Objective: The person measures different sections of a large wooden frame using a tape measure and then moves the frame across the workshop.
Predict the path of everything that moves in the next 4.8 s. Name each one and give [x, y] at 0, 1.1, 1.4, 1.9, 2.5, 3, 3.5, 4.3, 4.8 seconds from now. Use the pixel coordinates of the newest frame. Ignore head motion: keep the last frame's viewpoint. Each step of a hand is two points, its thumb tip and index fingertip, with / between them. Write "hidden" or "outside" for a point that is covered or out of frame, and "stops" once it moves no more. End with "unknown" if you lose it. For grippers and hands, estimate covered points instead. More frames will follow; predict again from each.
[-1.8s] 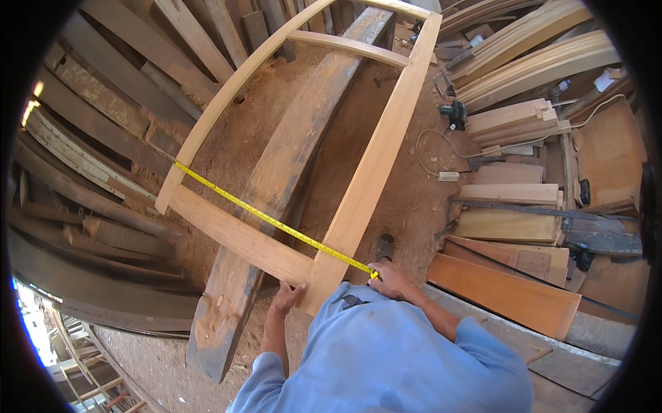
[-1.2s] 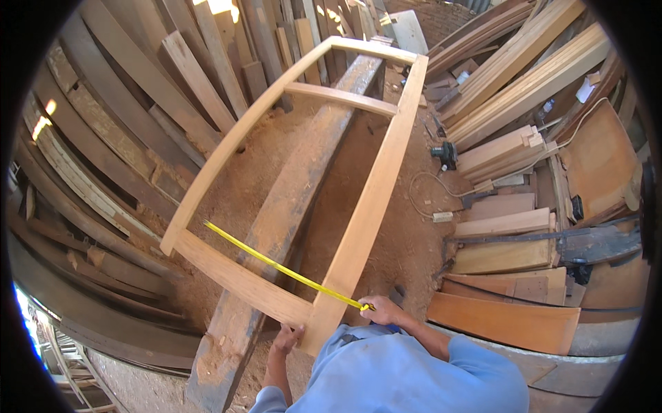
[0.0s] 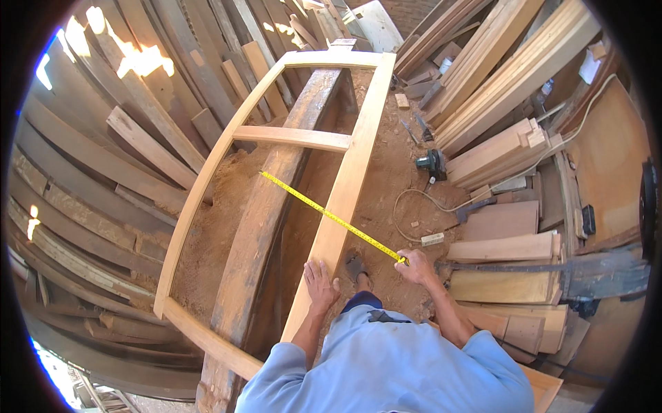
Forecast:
yellow tape measure: [403, 261] [302, 145] [333, 161] [401, 190] [401, 185] [402, 182] [403, 178] [405, 195] [423, 236]
left hand: [337, 282]/[321, 263] [360, 228]/[343, 209] [357, 232]/[340, 212] [354, 230]/[338, 207] [354, 230]/[338, 207] [354, 230]/[338, 207] [354, 230]/[338, 207] [355, 226]/[341, 202] [360, 200]/[348, 179]
right hand: [398, 267]/[401, 255] [301, 148]/[305, 145] [331, 164]/[334, 161] [399, 195]/[397, 186] [400, 190]/[398, 179] [400, 186]/[398, 178] [401, 181]/[400, 174] [402, 198]/[398, 190] [419, 235]/[419, 230]

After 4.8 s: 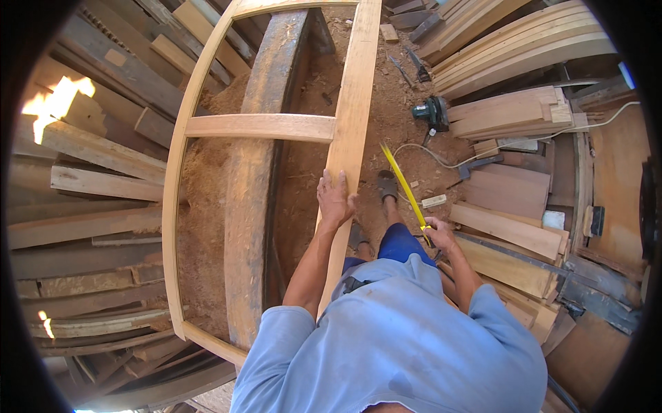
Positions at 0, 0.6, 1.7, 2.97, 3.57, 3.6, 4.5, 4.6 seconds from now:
yellow tape measure: [427, 229] hidden [380, 233] [382, 235] [358, 232] [358, 230] [350, 184] [341, 189]
left hand: [354, 197]/[336, 171] [324, 241]/[320, 241] [323, 240]/[319, 240] [323, 237]/[310, 233] [354, 232]/[354, 235] [353, 230]/[353, 234] [303, 236]/[308, 233] [297, 244]/[304, 241]
right hand: [423, 229]/[423, 219] [394, 226]/[396, 208] [373, 238]/[376, 221] [372, 232]/[376, 212] [357, 242]/[345, 212] [357, 240]/[344, 212] [355, 192]/[345, 185] [345, 199]/[334, 192]

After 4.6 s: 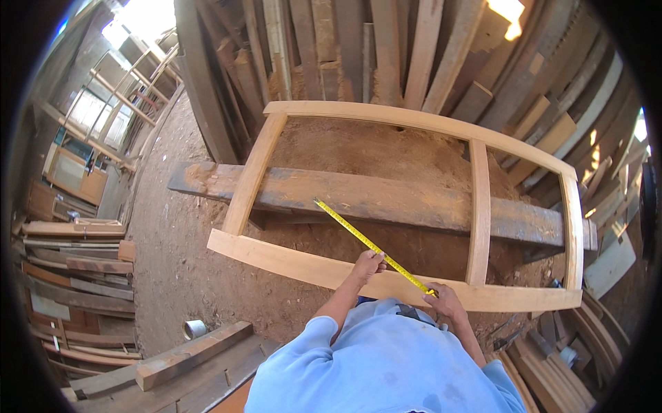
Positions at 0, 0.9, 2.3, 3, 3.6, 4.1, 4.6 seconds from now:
yellow tape measure: [431, 293] [435, 270] [491, 261] [501, 261] [497, 266] stops
left hand: [382, 252]/[383, 257] [325, 235]/[328, 240] [312, 237]/[313, 241] [303, 240]/[301, 248] [295, 240]/[296, 244] stops
right hand: [425, 298]/[428, 287] [431, 275]/[431, 265] [491, 268]/[488, 258] [495, 270]/[495, 260] [495, 271]/[494, 260] stops

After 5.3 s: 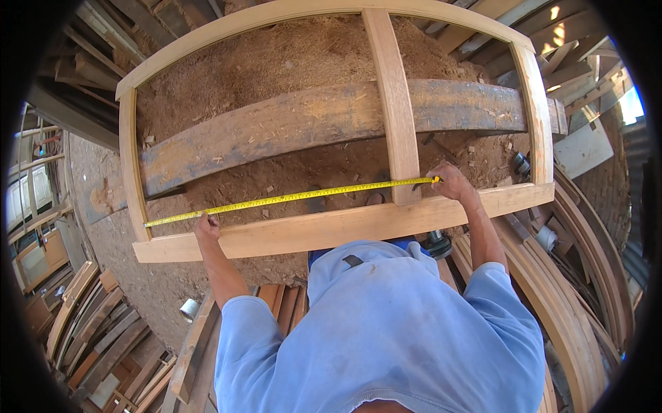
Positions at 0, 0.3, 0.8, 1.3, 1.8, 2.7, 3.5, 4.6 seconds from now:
yellow tape measure: [435, 180] [435, 179] [433, 179] [435, 180] [420, 212] [392, 255] stops
left hand: [202, 210]/[204, 213] [202, 210]/[204, 213] [201, 210]/[203, 213] [202, 209]/[205, 212] [261, 156]/[265, 160] [373, 96]/[368, 103] [368, 95]/[365, 99] [368, 92]/[365, 96]
right hand: [435, 186]/[429, 176] [436, 185]/[429, 175] [435, 185]/[428, 175] [435, 184]/[429, 175] [418, 219]/[414, 209] [393, 256]/[392, 252] [391, 254]/[391, 249] [390, 251]/[393, 245]

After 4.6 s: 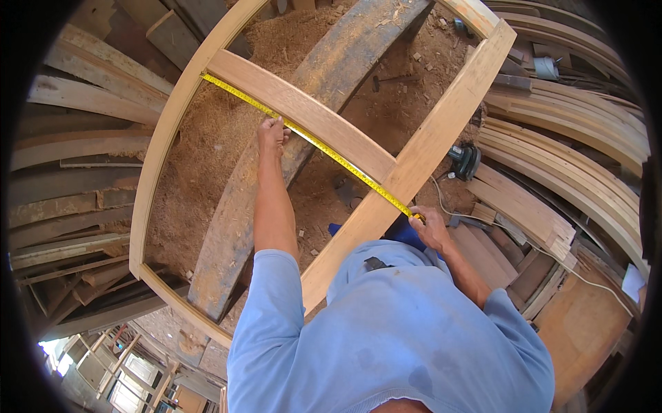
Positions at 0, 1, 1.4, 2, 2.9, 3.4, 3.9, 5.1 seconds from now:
yellow tape measure: [416, 217] [473, 121] [463, 91] [437, 96] [437, 82] [484, 26] [479, 25] [479, 26]
left hand: [280, 115]/[282, 120] [382, 131]/[374, 127] [439, 111]/[435, 104] [405, 126]/[406, 126] [400, 130]/[401, 126] [393, 130]/[393, 131] [389, 133]/[389, 133] [389, 134]/[389, 134]
right hand: [412, 221]/[412, 211] [471, 130]/[465, 123] [466, 94]/[457, 90] [441, 97]/[434, 94] [443, 83]/[431, 80] [488, 33]/[477, 27] stops

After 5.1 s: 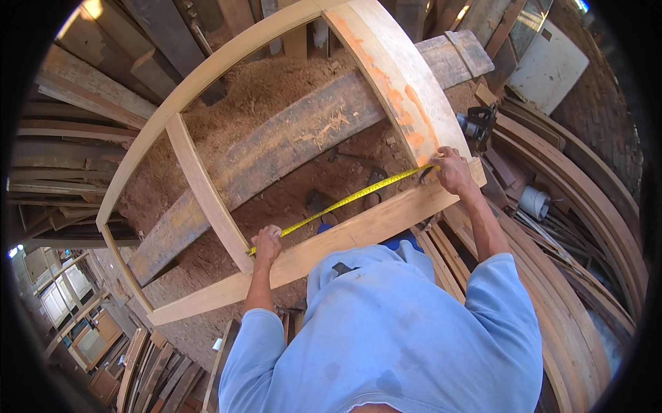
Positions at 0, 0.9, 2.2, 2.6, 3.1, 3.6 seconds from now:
yellow tape measure: [437, 162] [396, 217] [416, 245] [416, 245] [415, 242] [417, 239]
left hand: [277, 235]/[279, 234] [367, 154]/[363, 162] [355, 128]/[354, 135] stops
right hand: [442, 174]/[433, 164] [393, 220]/[394, 213] [410, 247]/[417, 237] [409, 247]/[416, 237] [409, 244]/[415, 235] [411, 241]/[416, 232]

